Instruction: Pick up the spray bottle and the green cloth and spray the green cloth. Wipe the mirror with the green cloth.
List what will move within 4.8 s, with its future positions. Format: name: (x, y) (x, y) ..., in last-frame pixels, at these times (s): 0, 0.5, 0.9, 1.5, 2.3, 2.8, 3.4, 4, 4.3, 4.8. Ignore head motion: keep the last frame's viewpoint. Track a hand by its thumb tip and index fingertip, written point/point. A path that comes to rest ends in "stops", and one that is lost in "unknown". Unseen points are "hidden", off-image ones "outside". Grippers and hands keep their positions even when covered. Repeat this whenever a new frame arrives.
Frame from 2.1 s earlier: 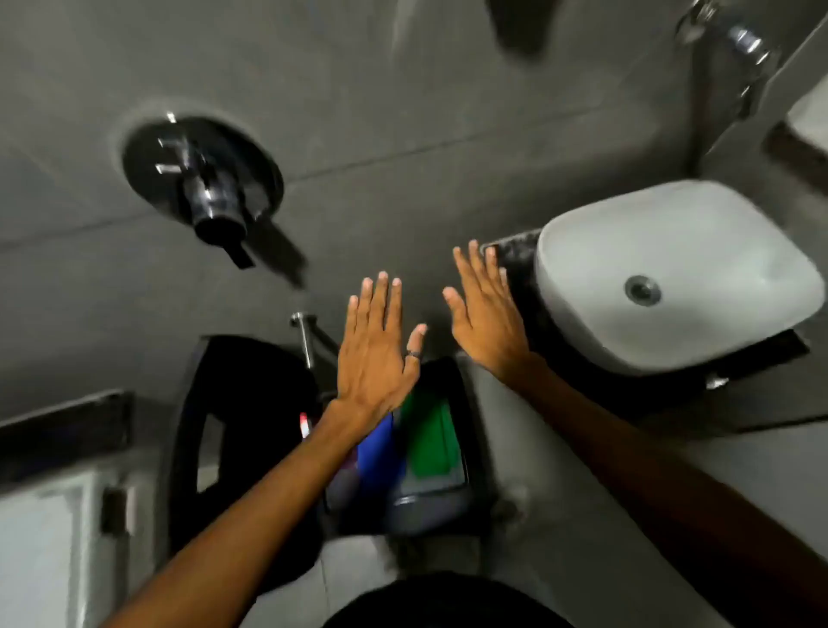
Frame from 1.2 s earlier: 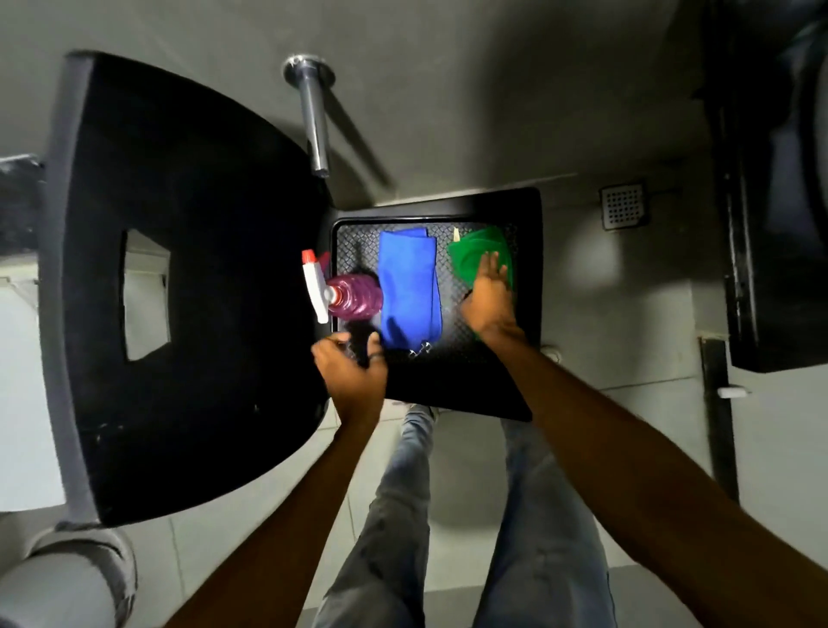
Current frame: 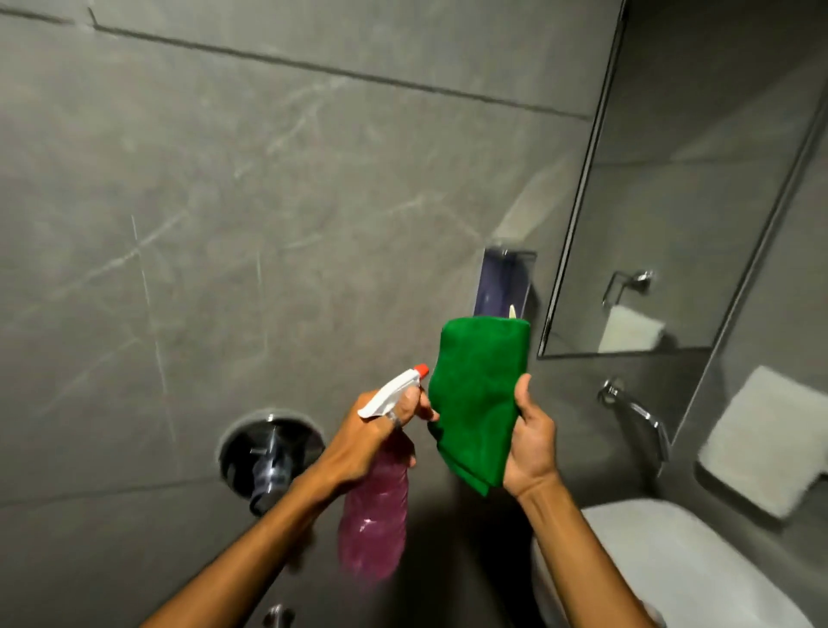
pink spray bottle: (379, 486) (379, 527) (404, 502) outside outside outside hidden hidden hidden hidden
green cloth: (479, 395) (507, 348) (517, 360) (487, 441) outside (488, 596) (635, 298) (652, 8) (729, 16) (799, 96)
left hand: (421, 385)/(437, 387) (448, 404)/(465, 402) (440, 374)/(453, 358) (392, 543)/(398, 518) outside outside (559, 249)/(554, 189) (589, 82)/(581, 22) (584, 96)/(579, 42) (583, 98)/(588, 34)
right hand: (514, 374)/(462, 370) (550, 331)/(500, 328) (556, 341)/(508, 337) (518, 426)/(474, 421) outside (515, 571)/(472, 561) (670, 268)/(632, 259) (616, 21)/outside outside (819, 67)/outside

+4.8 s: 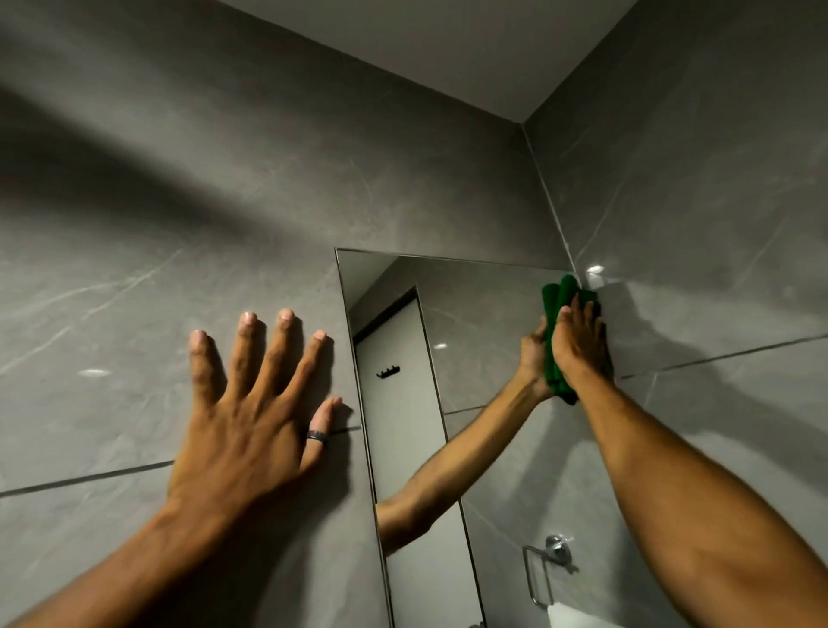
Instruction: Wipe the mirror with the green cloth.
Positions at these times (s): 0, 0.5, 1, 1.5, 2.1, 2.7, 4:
green cloth: (573, 334) (403, 332) (560, 452) (640, 576) outside (682, 625) hidden
left hand: (327, 411)/(309, 339) (329, 417)/(306, 343) (351, 578)/(332, 477) (354, 577)/(335, 473) (355, 574)/(339, 470) (357, 576)/(344, 473) unknown
right hand: (571, 310)/(583, 296) (369, 329)/(376, 282) (542, 439)/(549, 402) (627, 555)/(643, 529) outside (661, 598)/(685, 572) unknown

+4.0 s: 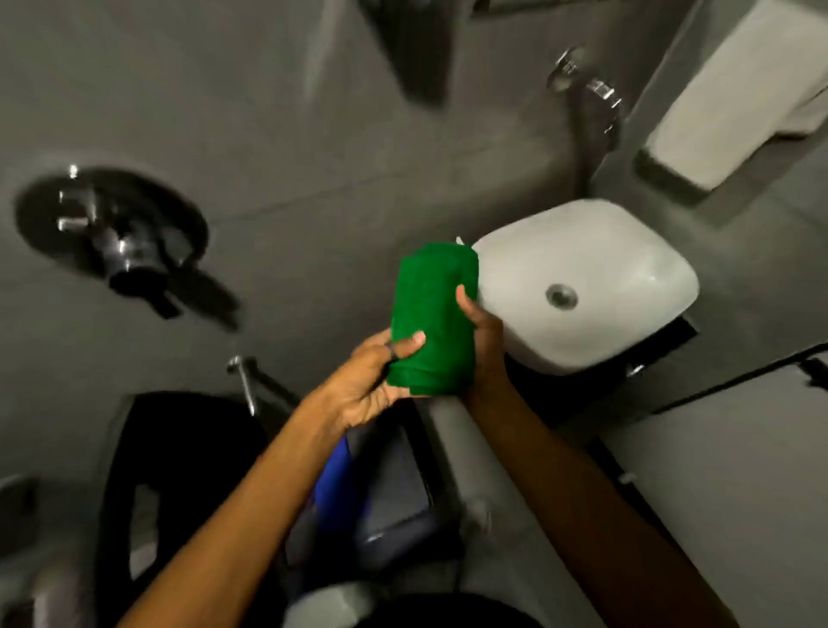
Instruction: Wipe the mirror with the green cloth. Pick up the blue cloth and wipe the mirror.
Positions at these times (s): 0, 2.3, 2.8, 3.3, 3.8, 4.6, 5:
blue cloth: (336, 482) outside outside outside outside outside outside
left hand: (422, 343)/(434, 329) outside outside outside outside unknown
right hand: (454, 293)/(416, 291) outside outside outside outside outside outside

